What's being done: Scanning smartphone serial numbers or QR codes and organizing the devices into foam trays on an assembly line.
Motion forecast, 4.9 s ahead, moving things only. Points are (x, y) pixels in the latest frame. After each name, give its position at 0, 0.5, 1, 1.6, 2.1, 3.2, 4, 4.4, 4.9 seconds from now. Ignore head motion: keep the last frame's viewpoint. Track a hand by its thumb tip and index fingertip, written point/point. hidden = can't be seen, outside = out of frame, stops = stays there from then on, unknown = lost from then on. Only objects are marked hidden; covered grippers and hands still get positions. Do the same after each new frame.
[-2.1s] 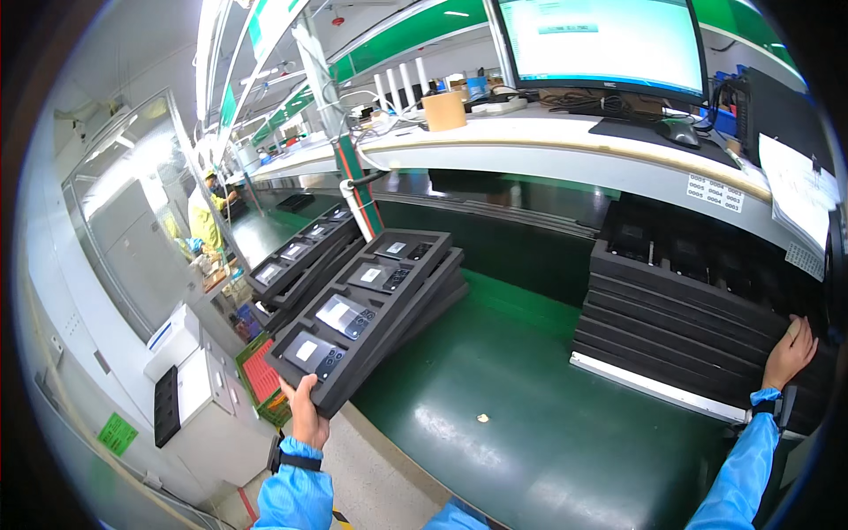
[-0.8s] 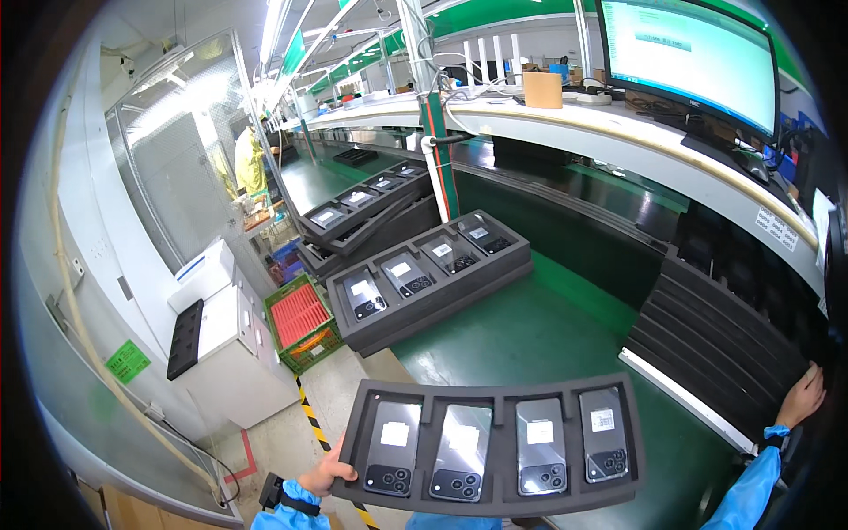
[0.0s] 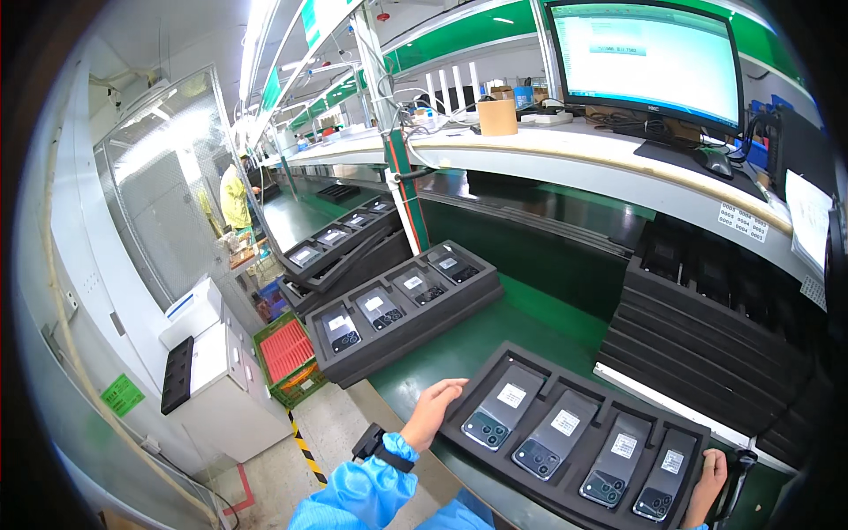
black foam tray of phones: (583, 444) (583, 446) (584, 451) (586, 453) (581, 457) (576, 461) (587, 436) (563, 401) (577, 417)
left hand: (460, 389)/(470, 381) (445, 408)/(457, 396) (450, 406)/(456, 399) (454, 408)/(459, 399) (452, 411)/(457, 403) (442, 420)/(448, 411) (463, 405)/(465, 397) (441, 374)/(446, 368) (464, 402)/(456, 388)
right hand: (711, 453)/(704, 459) (717, 447)/(716, 429) (719, 444)/(710, 434) (726, 449)/(711, 440) (713, 465)/(712, 445) (717, 472)/(711, 463) (723, 484)/(714, 484) (729, 459)/(700, 450) (683, 480)/(679, 469)

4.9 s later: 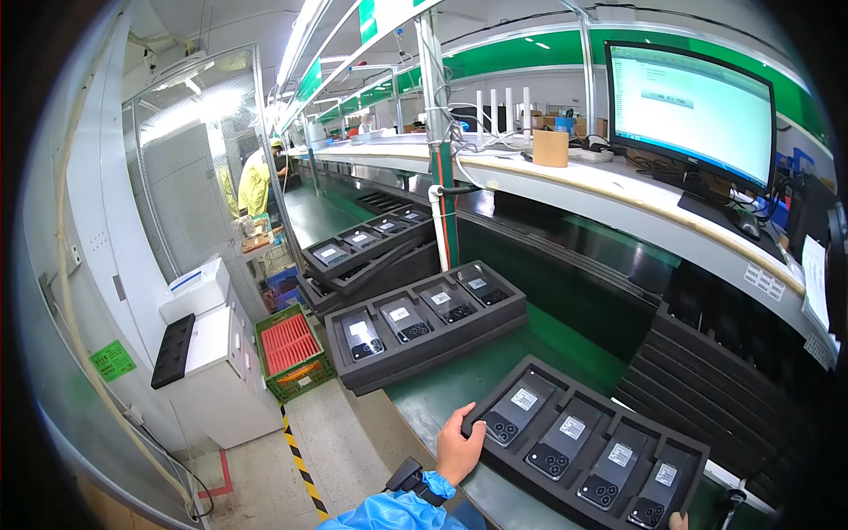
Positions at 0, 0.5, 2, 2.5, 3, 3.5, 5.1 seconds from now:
black handheld barcode scanner: (730, 507) (730, 507) (698, 514) (730, 512) stops
left hand: (480, 423)/(473, 408) (576, 382)/(579, 371) (682, 476)/(677, 472) (688, 472)/(683, 467) (692, 466)/(689, 455) (688, 467)/(702, 445) (689, 465)/(698, 453)

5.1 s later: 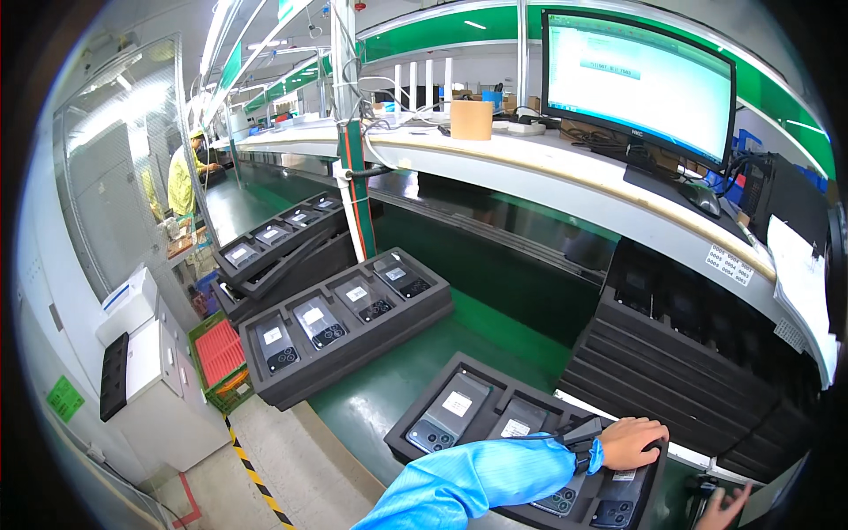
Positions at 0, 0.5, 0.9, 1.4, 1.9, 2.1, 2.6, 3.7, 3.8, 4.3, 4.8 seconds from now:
left hand: (652, 452)/(660, 438) (653, 451)/(658, 440) (654, 451)/(658, 440) (652, 448)/(652, 438) (647, 457)/(643, 449) (640, 456)/(639, 451) (589, 427)/(589, 419) (598, 449)/(597, 437) (599, 448)/(598, 436) (592, 428)/(602, 413) (592, 428)/(608, 407)

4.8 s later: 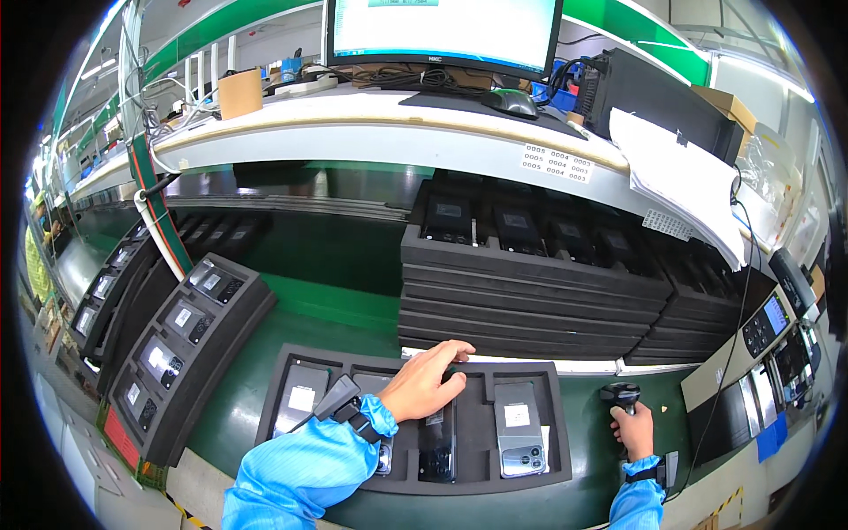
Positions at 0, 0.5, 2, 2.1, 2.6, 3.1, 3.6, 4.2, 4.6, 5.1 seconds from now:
black handheld barcode scanner: (623, 404) (622, 404) (622, 410) (622, 410) (622, 410) (622, 410) (622, 410) (554, 414) (402, 445) (624, 410)
white printed label: hidden hidden hidden hidden (778, 365) (569, 399) (478, 447) stops
left hand: (459, 377)/(468, 350) (461, 378)/(470, 344) (468, 374)/(463, 366) (468, 372)/(463, 365) (456, 374)/(454, 371) (455, 373)/(453, 372) (473, 393)/(470, 381) (404, 341)/(399, 335) (373, 335)/(366, 333) (369, 317)/(352, 288)
right hand: (615, 411)/(618, 413) (618, 412)/(620, 411) (752, 363)/(751, 359) (759, 356)/(754, 351) (772, 360)/(759, 374) (565, 429)/(560, 439) (587, 415)/(598, 398) (548, 427)/(531, 411) (389, 462)/(393, 467) (613, 419)/(623, 407)

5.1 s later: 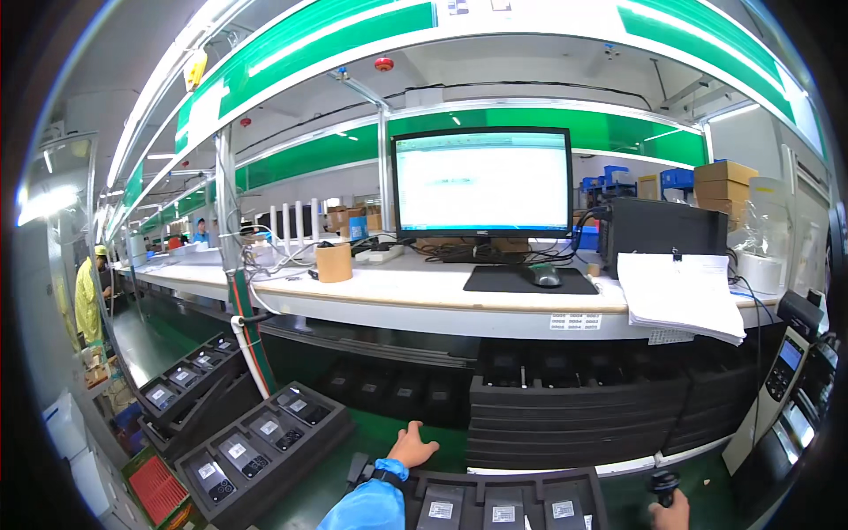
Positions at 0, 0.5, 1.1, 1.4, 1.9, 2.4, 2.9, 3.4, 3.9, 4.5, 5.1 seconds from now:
black foam tray of phones: (394, 390) (394, 390) (411, 387) (408, 391) (405, 385) (395, 382) (262, 436) (251, 442) stops
dark smartphone with white sticker: (440, 513) (440, 513) (440, 513) (440, 513) (440, 513) (440, 513) (440, 513) (440, 513) (440, 513) (423, 520) (416, 514)
white printed label: hidden hidden hidden hidden hidden hidden hidden hidden hidden (806, 396) (677, 451)
left hand: (437, 445)/(421, 423) (448, 426)/(428, 408) (417, 416)/(403, 414) (410, 416)/(385, 416) (391, 393)/(399, 389) (354, 384)/(367, 376) (172, 450)/(202, 437) (157, 452)/(164, 454) (342, 471)/(346, 454) (447, 490)/(447, 475) (407, 496)/(424, 498)
right hand: (656, 503)/(665, 491) (662, 504)/(671, 492) (666, 505)/(670, 503) (666, 502)/(669, 501) (660, 502)/(663, 502) (658, 493)/(664, 496) (659, 491)/(666, 493) (663, 496)/(666, 493) (675, 485)/(699, 466) (795, 390)/(787, 400) (661, 468)/(645, 474)

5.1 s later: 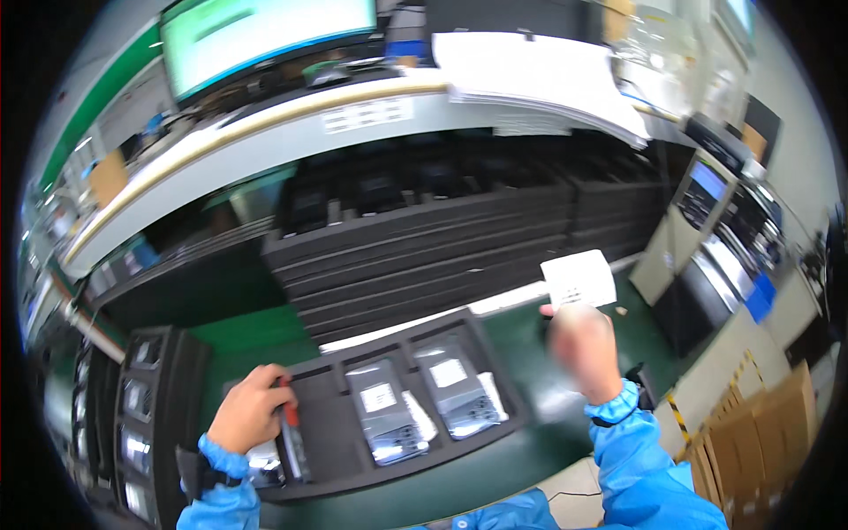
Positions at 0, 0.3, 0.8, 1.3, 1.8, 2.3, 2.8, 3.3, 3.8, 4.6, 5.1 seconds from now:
black handheld barcode scanner: (572, 332) (572, 332) (572, 332) (572, 332) (572, 332) (572, 332) (572, 332) (572, 332) (575, 316) (311, 436) (490, 377)
dark smartphone with white sticker: (292, 431) (280, 409) (281, 319) (285, 323) (280, 320) (201, 408) (239, 431) (294, 446) (266, 490) stops
white printed label: (578, 281) (442, 289) (392, 288) (386, 296) (383, 298) (332, 445) (331, 451) (343, 444) (355, 436) hidden hidden
left hand: (273, 412)/(290, 407) (246, 399)/(256, 387) (330, 346)/(323, 322) (337, 358)/(326, 331) (337, 356)/(327, 334) (180, 387)/(187, 384) (244, 356)/(245, 359) (326, 389)/(314, 376) (273, 430)/(258, 410) (265, 437)/(257, 415) (303, 385)/(288, 369)
right hand: (561, 306)/(542, 313) (426, 325)/(412, 333) (365, 322)/(353, 316) (364, 328)/(356, 341) (362, 331)/(354, 340) (351, 445)/(361, 441) (342, 438)/(326, 420) (437, 323)/(429, 326) (573, 331)/(580, 304) (309, 470)/(322, 404) (495, 409)/(491, 339)

